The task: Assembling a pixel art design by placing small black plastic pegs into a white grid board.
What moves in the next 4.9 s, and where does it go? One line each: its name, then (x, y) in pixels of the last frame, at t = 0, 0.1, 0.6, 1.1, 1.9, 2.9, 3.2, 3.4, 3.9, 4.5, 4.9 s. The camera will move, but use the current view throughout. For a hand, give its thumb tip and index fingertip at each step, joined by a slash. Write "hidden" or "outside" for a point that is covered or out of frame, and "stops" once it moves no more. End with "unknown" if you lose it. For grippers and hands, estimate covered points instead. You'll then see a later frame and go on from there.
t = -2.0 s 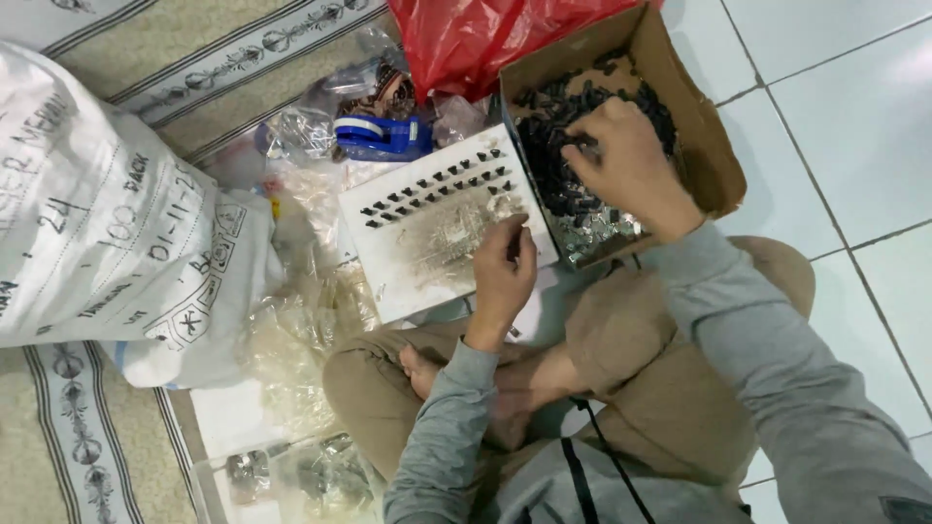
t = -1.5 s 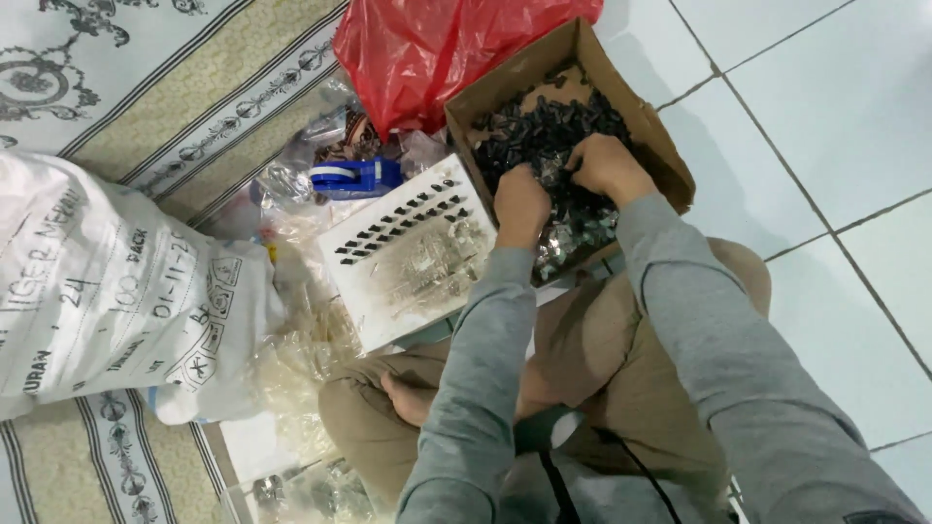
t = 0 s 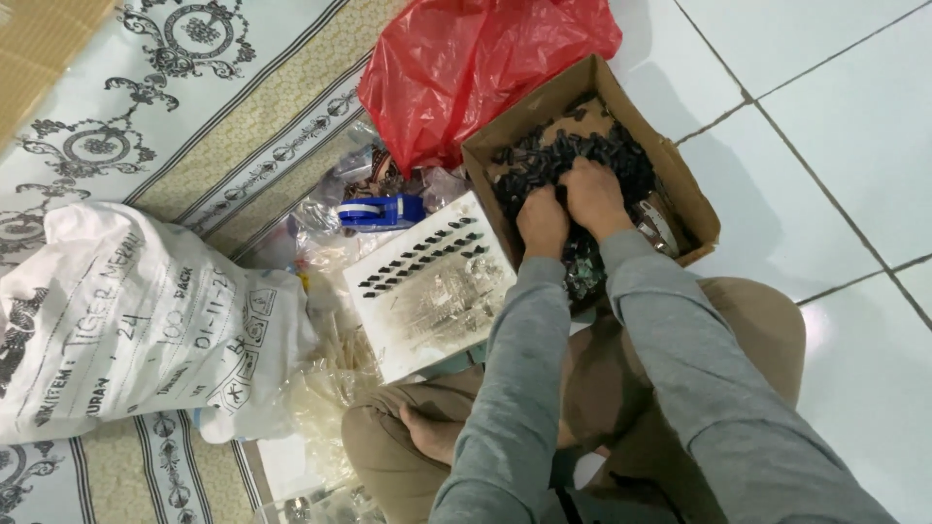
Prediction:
small black plastic peg: hidden hidden hidden (554, 193) (540, 221) (466, 270) (467, 271) (467, 276) (474, 279) (476, 276) (471, 271)
tiny silver metal clip: hidden hidden hidden hidden (590, 171) (442, 273) (443, 276) (445, 283) (449, 287) (450, 285) (444, 281)
left hand: (546, 205)/(554, 204) (548, 203)/(555, 198) (551, 214)/(550, 199) (555, 196)/(559, 201) (530, 235)/(529, 225) (438, 288)/(439, 277) stops
right hand: (571, 185)/(567, 193) (572, 185)/(563, 196) (574, 186)/(570, 199) (560, 190)/(558, 188) (593, 173)/(592, 161) (451, 276)/(448, 271) (448, 280)/(447, 274) (449, 287)/(446, 281) (459, 289)/(455, 280) (456, 284)/(457, 286) (450, 286)/(453, 278)

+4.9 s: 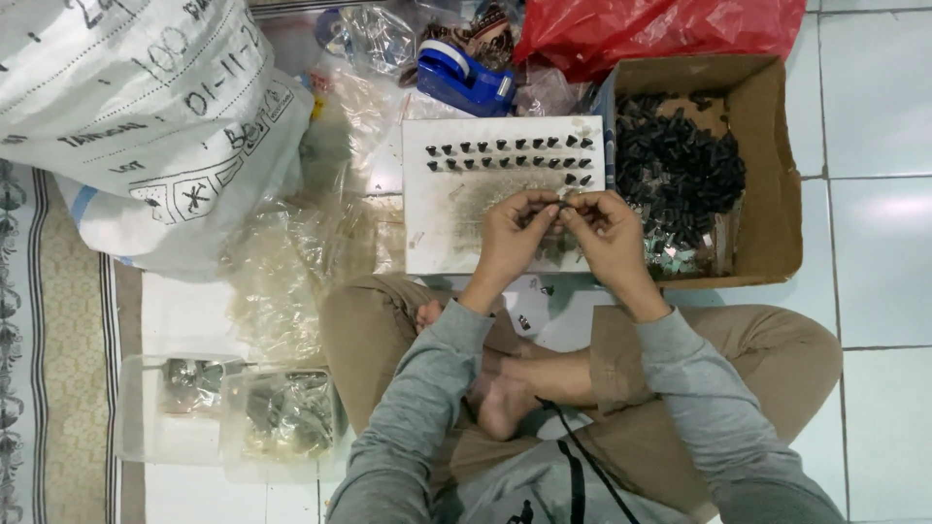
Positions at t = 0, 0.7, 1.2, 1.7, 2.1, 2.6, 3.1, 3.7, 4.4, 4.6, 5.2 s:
small black plastic peg: (561, 205) (556, 173) stops
small black plastic peg: hidden hidden hidden hidden hidden hidden hidden hidden (664, 194) (570, 221) (579, 217)
tiny silver metal clip: hidden hidden hidden hidden hidden hidden hidden hidden (701, 167) (647, 191) (591, 216)
left hand: (555, 208)/(559, 196) (553, 216)/(543, 177) (551, 216)/(543, 177) (570, 217)/(558, 238) (642, 271)/(652, 259) (640, 194)/(642, 196) (637, 193)/(641, 180) (651, 194)/(652, 192) (675, 208)/(681, 193) (579, 230)/(578, 218) (577, 225)/(577, 213)
right hand: (564, 210)/(571, 204) (559, 179)/(565, 175) (557, 181)/(560, 171) (597, 178)/(602, 167) (713, 227)/(719, 221) (688, 196)/(680, 192) (683, 184)/(675, 189) (667, 182)/(658, 185) (711, 165)/(702, 162) (656, 194)/(650, 188) (599, 210)/(592, 212)

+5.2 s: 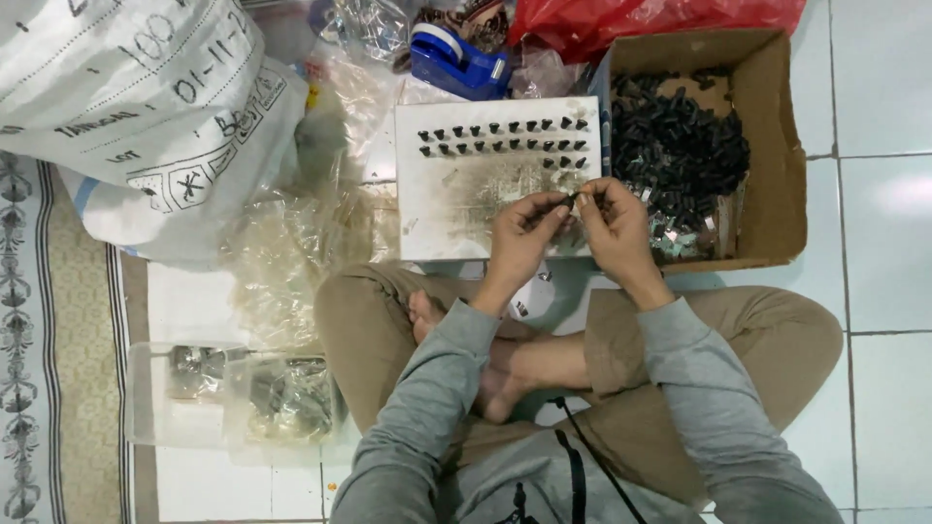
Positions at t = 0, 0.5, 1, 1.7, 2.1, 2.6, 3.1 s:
small black plastic peg: (568, 201) (564, 205) (566, 198) (530, 157) (528, 156) (531, 163) (531, 163)
left hand: (564, 208)/(564, 196) (557, 206)/(559, 197) (559, 205)/(563, 191) (532, 210)/(518, 170) (526, 210)/(513, 170) (530, 209)/(511, 171) (579, 276)/(583, 236)
right hand: (585, 192)/(579, 194) (580, 201)/(572, 206) (578, 201)/(569, 195) (531, 160)/(533, 157) (531, 163)/(532, 158) (533, 167)/(539, 154) (583, 244)/(588, 239)

